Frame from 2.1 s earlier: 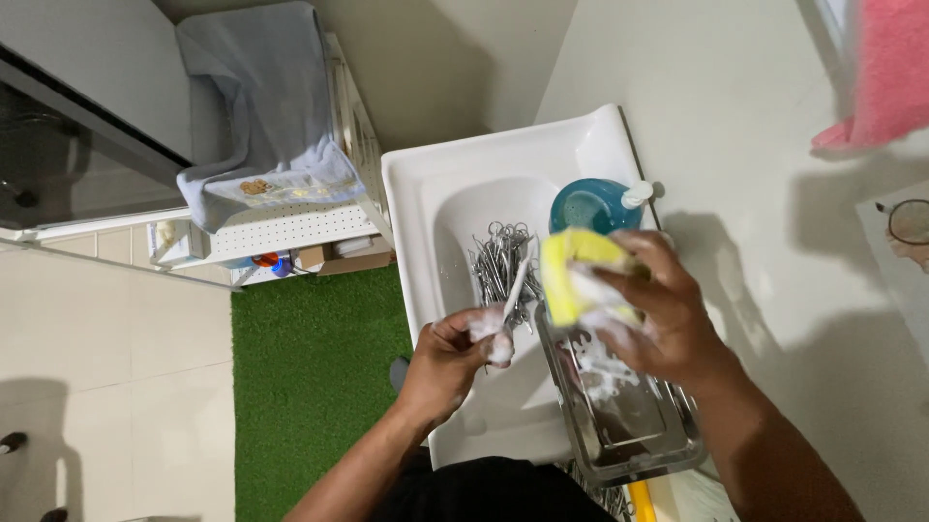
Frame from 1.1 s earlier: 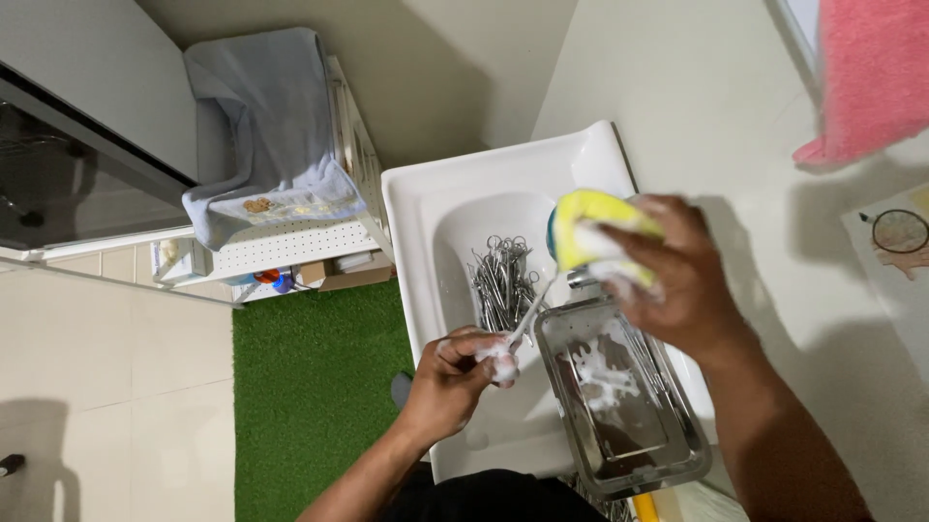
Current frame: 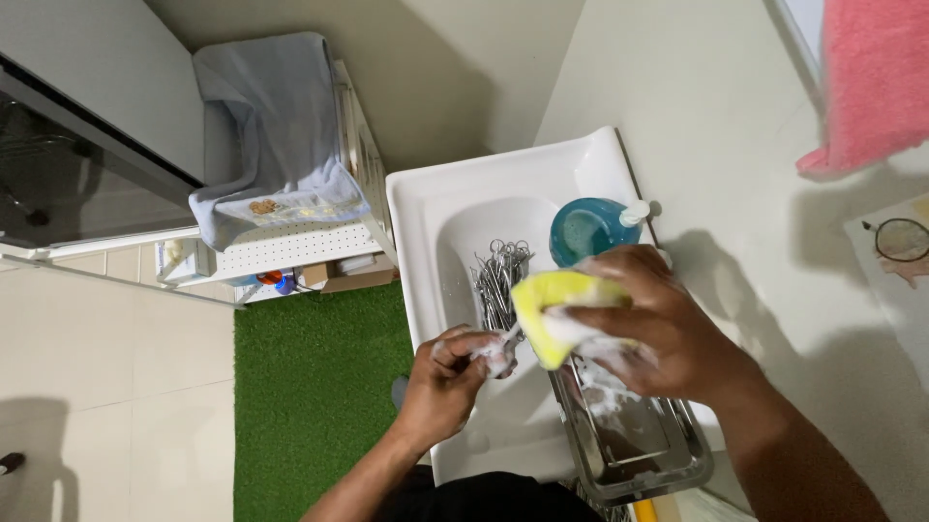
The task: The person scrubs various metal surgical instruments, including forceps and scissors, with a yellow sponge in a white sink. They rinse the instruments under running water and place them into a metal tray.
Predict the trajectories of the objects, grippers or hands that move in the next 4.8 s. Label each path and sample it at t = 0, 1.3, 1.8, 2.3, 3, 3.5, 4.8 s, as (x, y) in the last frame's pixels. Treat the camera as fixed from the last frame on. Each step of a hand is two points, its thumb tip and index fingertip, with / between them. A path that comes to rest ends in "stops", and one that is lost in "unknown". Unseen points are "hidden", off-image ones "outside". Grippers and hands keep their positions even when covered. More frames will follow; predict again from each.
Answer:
yellow and green sponge: (563, 312) (567, 266) (613, 233) (621, 258) (549, 320) (533, 328) (530, 340)
slim metal dental instrument: (511, 335) (506, 322) (503, 316) (487, 295) (488, 285) (488, 287) (521, 295)
left hand: (491, 360)/(504, 343) (497, 355)/(506, 331) (492, 344)/(496, 326) (465, 303)/(466, 270) (465, 262)/(464, 244) (480, 283)/(481, 265) (500, 350)/(511, 326)
right hand: (584, 358)/(556, 318) (572, 311)/(551, 266) (614, 274)/(620, 215) (624, 300)/(626, 247) (538, 350)/(550, 306) (523, 358)/(542, 315) (556, 368)/(528, 343)

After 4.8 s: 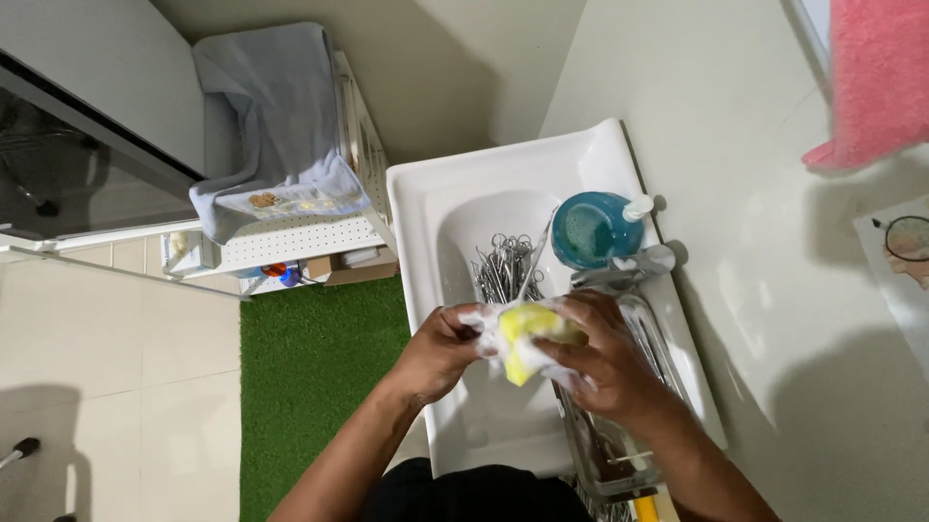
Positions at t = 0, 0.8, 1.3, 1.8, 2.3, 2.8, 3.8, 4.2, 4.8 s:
yellow and green sponge: (531, 336) (579, 268) (560, 304) (589, 262) (554, 299) (676, 270) (537, 320) (566, 282) (644, 305)
slim metal dental instrument: (523, 290) (526, 320) (524, 328) (531, 322) (511, 317) (515, 300) (515, 309) (514, 312) (491, 320)
left hand: (501, 346)/(513, 322) (496, 361)/(519, 338) (513, 360)/(521, 345) (525, 357)/(529, 334) (512, 340)/(519, 320) (509, 339)/(515, 311) (506, 340)/(516, 320) (505, 340)/(512, 322) (477, 319)/(478, 304)
right hand: (558, 365)/(530, 340) (582, 297)/(567, 269) (578, 344)/(555, 309) (587, 301)/(593, 250) (571, 335)/(550, 307) (772, 288)/(664, 220) (553, 354)/(536, 328) (587, 293)/(575, 257) (644, 338)/(653, 295)

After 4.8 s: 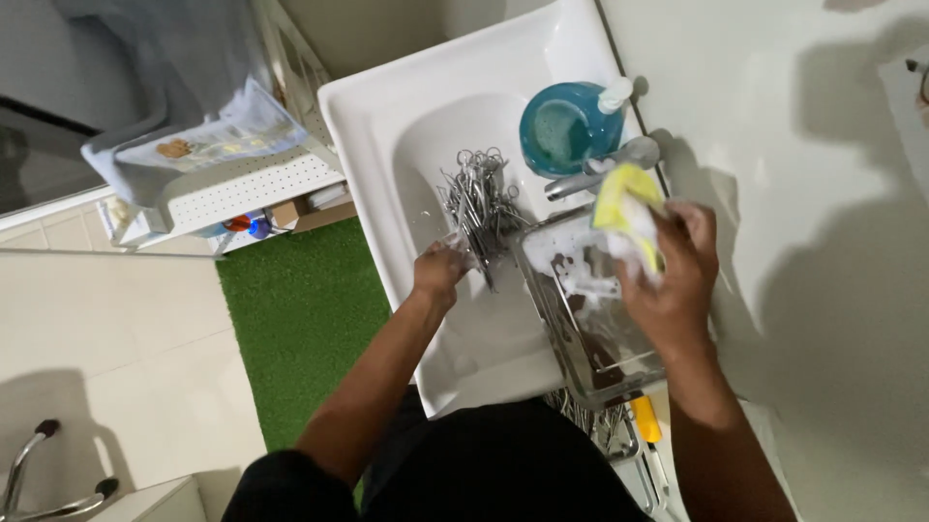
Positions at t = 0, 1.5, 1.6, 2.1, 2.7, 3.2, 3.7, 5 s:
yellow and green sponge: (629, 215) (685, 299) (684, 293) (684, 293) (673, 276) (602, 216) (471, 256) (528, 169)
thin metal dental probe: hidden hidden hidden hidden (537, 257) (469, 260) (448, 268) (473, 243)
left hand: (456, 251)/(456, 234) (617, 270)/(610, 271) (633, 264)/(618, 275) (632, 275)/(626, 275) (553, 262)/(546, 231) (470, 257)/(474, 241) (455, 278)/(471, 263) (476, 278)/(478, 258)
right hand: (630, 252)/(638, 202) (691, 306)/(689, 291) (688, 305)/(685, 290) (688, 305)/(684, 287) (672, 289)/(672, 261) (592, 240)/(609, 197) (510, 290)/(470, 261) (548, 215)/(513, 184)

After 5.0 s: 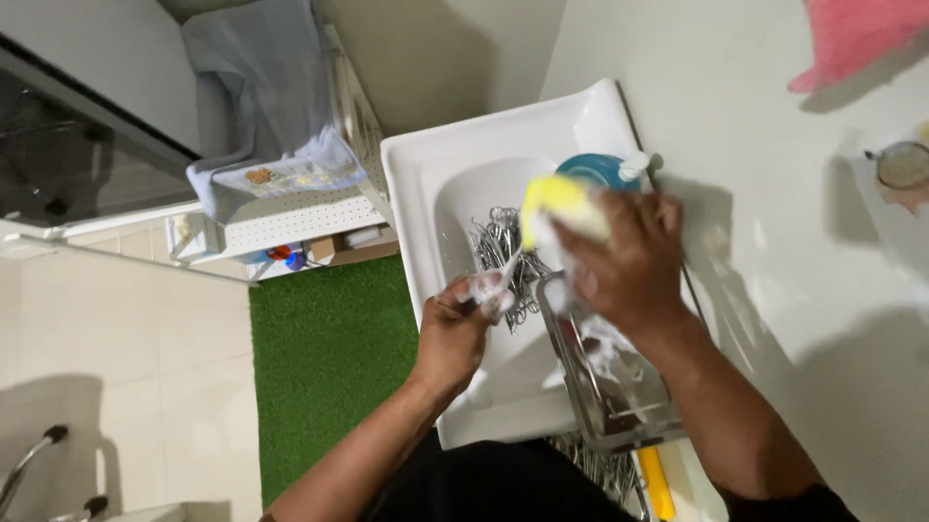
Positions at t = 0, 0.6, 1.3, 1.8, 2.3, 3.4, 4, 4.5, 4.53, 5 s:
yellow and green sponge: (562, 212) (573, 209) (522, 260) (545, 223) (548, 190) (549, 305) (534, 300) (554, 286) (557, 283) (576, 265)
thin metal dental probe: (507, 271) (501, 266) (495, 282) (506, 269) (494, 256) (442, 231) (451, 241) (489, 261) (493, 260) (492, 239)
left hand: (506, 301)/(509, 284) (497, 301)/(501, 280) (503, 303)/(509, 282) (503, 298)/(508, 274) (489, 294)/(491, 270) (448, 240)/(453, 226) (451, 253)/(451, 239) (467, 287)/(480, 268) (467, 290)/(481, 271) (475, 287)/(486, 280)
right hand: (574, 252)/(549, 221) (563, 262)/(553, 229) (545, 296)/(514, 266) (557, 255)/(530, 236) (554, 231)/(532, 204) (534, 314)/(535, 258) (507, 314)/(522, 252) (526, 315)/(531, 242) (530, 313)/(536, 240) (551, 298)/(549, 237)

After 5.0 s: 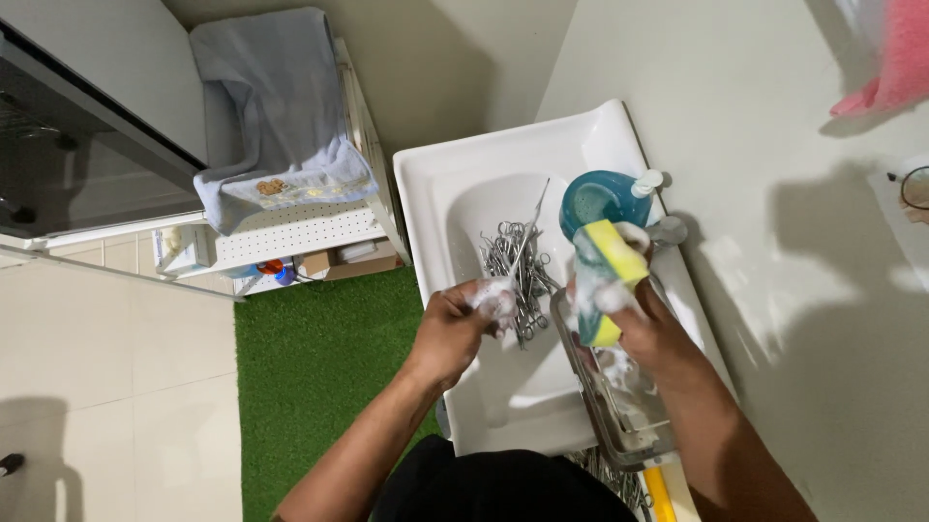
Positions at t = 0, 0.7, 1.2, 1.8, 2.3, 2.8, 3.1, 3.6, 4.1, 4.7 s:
yellow and green sponge: (608, 278) (527, 288) (554, 244) (550, 266) (545, 282) (623, 234) (609, 231) (578, 234) (630, 208) (554, 267)
thin metal dental probe: (520, 254) (513, 278) (511, 291) (518, 301) (530, 285) (540, 283) (524, 283) (514, 284) (514, 271) (507, 289)
left hand: (503, 302)/(514, 294) (504, 320)/(518, 307) (499, 317)/(508, 305) (511, 333)/(525, 307) (515, 337)/(532, 316) (518, 333)/(538, 316) (514, 318)/(541, 297) (501, 316)/(521, 305) (505, 304)/(513, 294) (499, 308)/(511, 272)
right hand: (586, 313)/(578, 252) (545, 312)/(516, 283) (566, 288)/(549, 238) (564, 292)/(540, 268) (563, 314)/(538, 280) (629, 260)/(619, 194) (605, 274)/(615, 207) (581, 260)/(560, 243) (621, 251)/(609, 220) (570, 291)/(552, 269)

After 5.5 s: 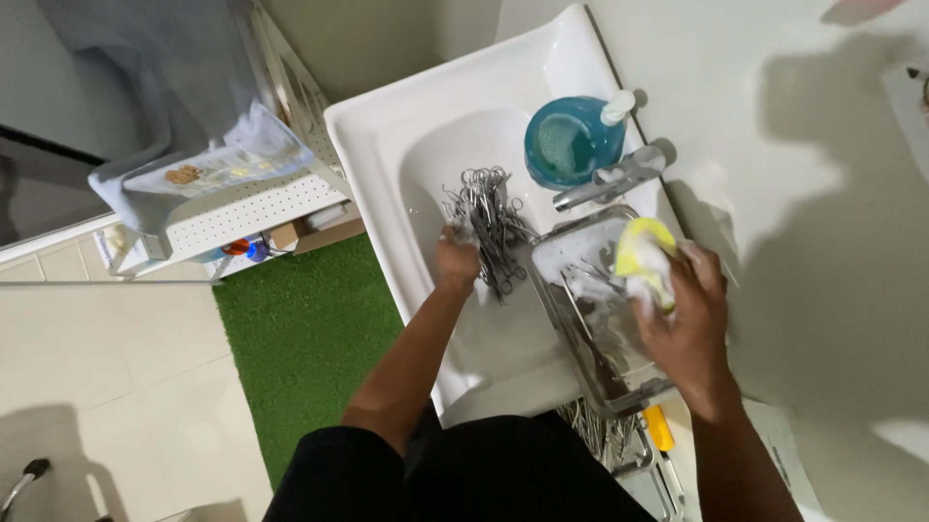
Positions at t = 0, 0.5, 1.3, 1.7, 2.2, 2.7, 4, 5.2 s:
yellow and green sponge: (646, 261) (699, 266) (723, 275) (668, 242) (575, 228) (511, 208) (520, 170) (528, 165)
thin metal dental pick: hidden hidden hidden (502, 241) (474, 270) (477, 255) (474, 247) (486, 248)
left hand: (469, 249)/(464, 229) (550, 265)/(557, 258) (634, 288)/(651, 268) (516, 242)/(513, 225) (481, 267)/(488, 247) (482, 277)/(492, 260) (470, 279)/(480, 250) (464, 303)/(486, 264)
right hand: (640, 291)/(653, 246) (689, 284)/(706, 262) (715, 293)/(733, 269) (665, 257)/(671, 226) (577, 246)/(569, 198) (527, 237)/(500, 213) (526, 210)/(500, 182) (542, 209)/(508, 179)

